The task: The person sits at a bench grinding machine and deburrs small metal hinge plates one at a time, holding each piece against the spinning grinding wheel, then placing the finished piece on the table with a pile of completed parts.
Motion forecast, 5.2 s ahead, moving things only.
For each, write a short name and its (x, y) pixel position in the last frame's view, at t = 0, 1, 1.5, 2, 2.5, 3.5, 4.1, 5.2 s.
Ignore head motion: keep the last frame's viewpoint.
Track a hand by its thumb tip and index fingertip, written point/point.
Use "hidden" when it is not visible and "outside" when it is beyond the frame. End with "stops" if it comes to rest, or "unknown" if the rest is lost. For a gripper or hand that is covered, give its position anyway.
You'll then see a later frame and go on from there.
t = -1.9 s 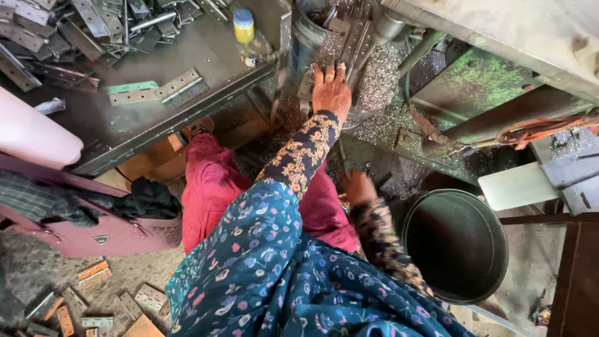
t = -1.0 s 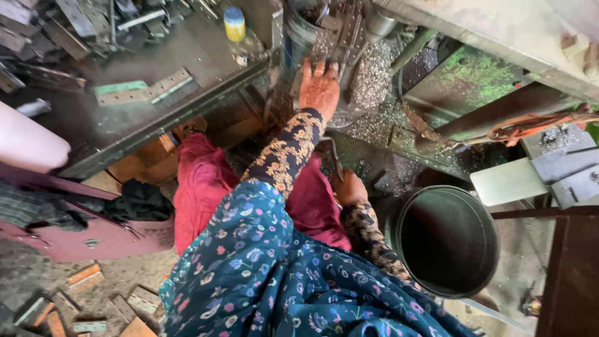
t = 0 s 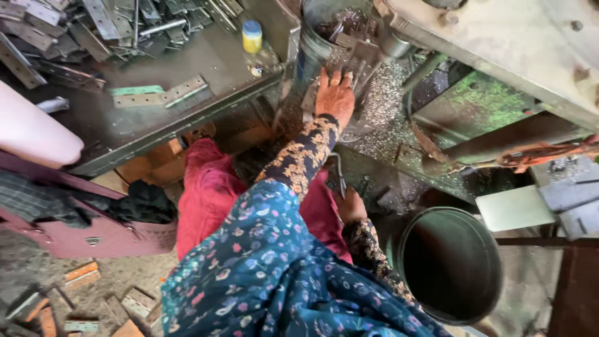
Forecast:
grey steel hinge: (360, 60) (343, 102) (345, 98) (349, 86) (354, 68) (338, 73) hidden hidden
grey steel hinge: (186, 92) (186, 92) (186, 92) (186, 92) (186, 92) (186, 92) (214, 71) (360, 60)
bent metal lever handle: (342, 183) (350, 159) (347, 156) (342, 174) (344, 171) (352, 168) (361, 163) (342, 178)
left hand: (348, 94)/(347, 86) (336, 116)/(342, 107) (336, 122)/(331, 118) (341, 108)/(338, 105) (344, 96)/(341, 97) (329, 91)/(329, 81) (206, 64)/(209, 59) (341, 112)/(338, 107)
right hand: (333, 188)/(345, 191) (364, 146)/(368, 144) (359, 152)/(365, 151) (337, 187)/(347, 185) (341, 188)/(351, 185) (349, 181)/(359, 174) (376, 146)/(382, 142) (338, 187)/(349, 185)

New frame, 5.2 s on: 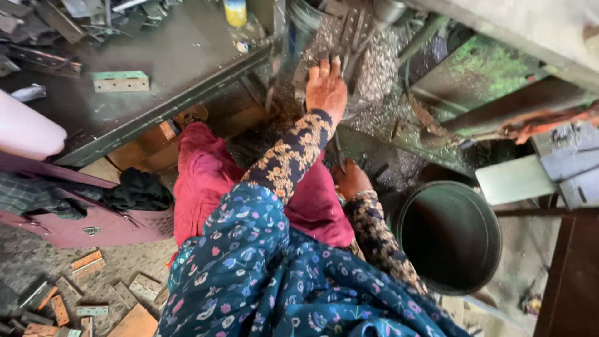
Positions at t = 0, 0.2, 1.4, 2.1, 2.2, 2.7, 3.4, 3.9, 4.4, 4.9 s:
grey steel hinge: (355, 31) (356, 31) (356, 33) (331, 93) (340, 83) (341, 77) (348, 53) (350, 46) (350, 39) hidden
bent metal lever handle: (341, 157) (338, 155) (343, 145) (351, 144) (351, 144) (351, 144) (342, 152) (339, 164) (338, 163) (359, 147)
left hand: (337, 88)/(334, 84) (339, 85)/(335, 78) (343, 69)/(340, 70) (322, 106)/(327, 97) (336, 94)/(338, 84) (332, 101)/(327, 95) (343, 77)/(339, 77) (345, 68)/(341, 68) (351, 58)/(347, 51) (180, 59)/(173, 49)
right hand: (337, 167)/(348, 165) (330, 187)/(331, 168) (342, 163)/(354, 164) (366, 126)/(375, 118) (366, 125)/(374, 118) (366, 130)/(371, 126) (341, 168)/(352, 163) (335, 173)/(345, 169) (329, 170)/(343, 171) (378, 129)/(383, 120)

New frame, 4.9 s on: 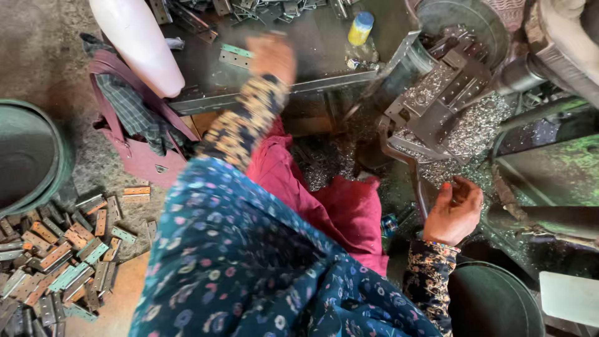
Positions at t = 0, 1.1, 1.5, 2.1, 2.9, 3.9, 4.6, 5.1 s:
green and grey hinge: (238, 57) (454, 90) (462, 83) (466, 81) (455, 97) (439, 111) (437, 106) (450, 97)
bent metal lever handle: (419, 195) (403, 181) (394, 192) (389, 199) (403, 186) (407, 186) (386, 197) (391, 198)
left hand: (287, 54)/(285, 44) (416, 132)/(409, 131) (407, 134)/(405, 137) (438, 110)/(436, 96) (436, 114)/(426, 110) (424, 128)/(417, 127) (420, 129)/(418, 123) (426, 120)/(419, 120)
right hand: (447, 186)/(455, 179) (405, 192)/(418, 189) (388, 205)/(399, 204) (382, 206)/(395, 207) (413, 192)/(430, 188) (415, 189)/(428, 185) (375, 202)/(387, 202) (382, 207)/(391, 204)

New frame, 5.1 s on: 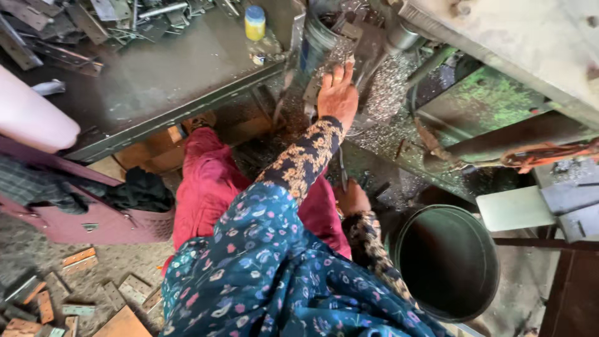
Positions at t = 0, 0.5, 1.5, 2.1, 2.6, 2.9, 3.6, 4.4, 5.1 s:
green and grey hinge: (360, 67) (363, 68) (349, 74) hidden hidden hidden hidden hidden hidden
grey steel hinge: hidden hidden hidden (82, 50) (164, 74) (178, 68) (359, 67) (367, 53) (367, 51)
silver steel hinge: hidden hidden hidden hidden (142, 71) (165, 78) stops
bent metal lever handle: (343, 174) (346, 172) (353, 168) (364, 142) (364, 142) (364, 142) (354, 156) (346, 169) (343, 171)
left hand: (349, 94)/(344, 96) (350, 86)/(345, 88) (348, 99)/(337, 91) (95, 43)/(68, 26) (193, 94)/(166, 77) (180, 78)/(159, 61) (347, 120)/(343, 119) (351, 95)/(349, 88) (347, 94)/(345, 96)
right hand: (339, 186)/(346, 180) (339, 185)/(353, 177) (350, 182)/(363, 175) (396, 145)/(395, 144) (392, 147)/(393, 146) (387, 144)/(385, 145) (358, 163)/(368, 158) (340, 183)/(350, 181) (340, 185)/(349, 186)

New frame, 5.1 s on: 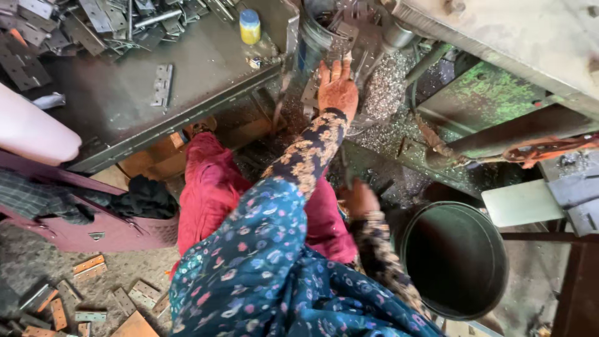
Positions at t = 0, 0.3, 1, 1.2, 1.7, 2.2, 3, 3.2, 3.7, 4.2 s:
grey steel hinge: (365, 49) (362, 56) (367, 58) (367, 53) (345, 96) (339, 100) (352, 85) (352, 94) (357, 78) (355, 82)
bent metal lever handle: (345, 170) (345, 177) (349, 169) (343, 178) (355, 156) (355, 156) (353, 152) (352, 153) (348, 166) (344, 178)
left hand: (347, 93)/(345, 95) (354, 79)/(349, 73) (354, 76)/(353, 62) (356, 77)/(352, 70) (335, 122)/(342, 112) (340, 131)/(338, 104) (348, 107)/(343, 103) (348, 104)/(344, 94) (350, 97)/(345, 96) (345, 110)/(341, 109)
right hand: (343, 185)/(353, 185) (340, 187)/(353, 187) (341, 183)/(352, 183) (332, 185)/(345, 187) (367, 141)/(373, 139) (367, 143)/(373, 140) (355, 151)/(363, 146) (353, 152)/(361, 145) (345, 176)/(357, 172) (338, 183)/(349, 182)

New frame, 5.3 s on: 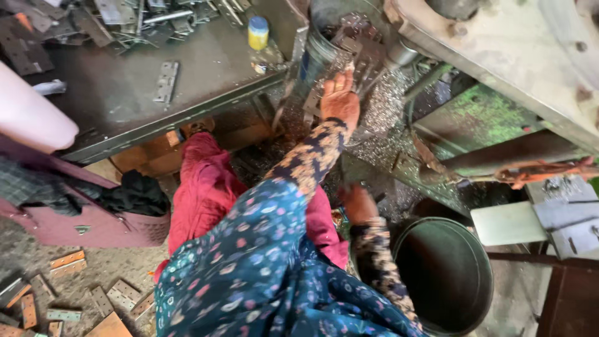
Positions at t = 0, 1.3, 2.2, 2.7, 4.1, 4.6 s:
silver steel hinge: (167, 81) (202, 70) (346, 106) (349, 94) (366, 70) (361, 83)
bent metal lever handle: (342, 180) (354, 172) (354, 172) (347, 163) (341, 174) (345, 169)
left hand: (349, 101)/(346, 104) (201, 73)/(202, 61) (343, 114)/(347, 104) (343, 120)/(339, 118) (350, 90)/(351, 77) (347, 107)/(346, 90)
right hand: (337, 190)/(348, 193) (367, 157)/(371, 156) (365, 160)/(381, 146) (350, 172)/(361, 161) (336, 190)/(349, 185) (356, 167)/(369, 160)

